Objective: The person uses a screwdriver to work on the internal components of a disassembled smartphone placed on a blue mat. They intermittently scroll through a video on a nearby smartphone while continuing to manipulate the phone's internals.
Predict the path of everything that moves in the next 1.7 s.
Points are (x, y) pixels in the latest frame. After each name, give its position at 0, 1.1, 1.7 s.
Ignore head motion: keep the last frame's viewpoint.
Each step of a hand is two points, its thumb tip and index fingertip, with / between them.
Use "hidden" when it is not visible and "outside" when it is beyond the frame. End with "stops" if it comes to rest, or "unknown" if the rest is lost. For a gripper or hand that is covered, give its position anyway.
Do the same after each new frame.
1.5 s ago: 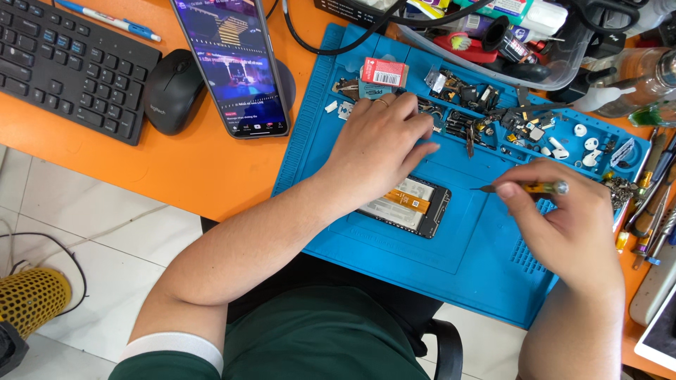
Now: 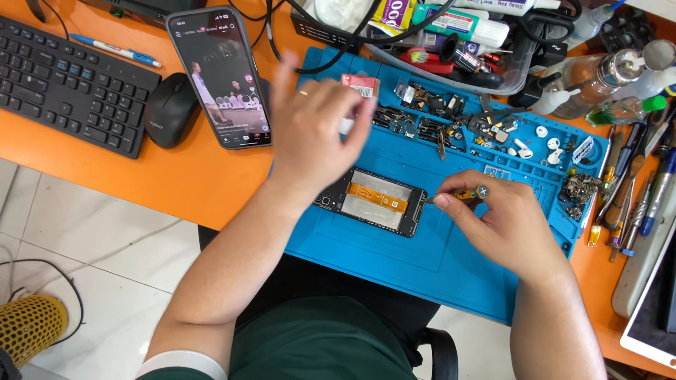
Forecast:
left hand: (374, 97)/(360, 112) (400, 137)/(379, 147) (400, 140)/(390, 146)

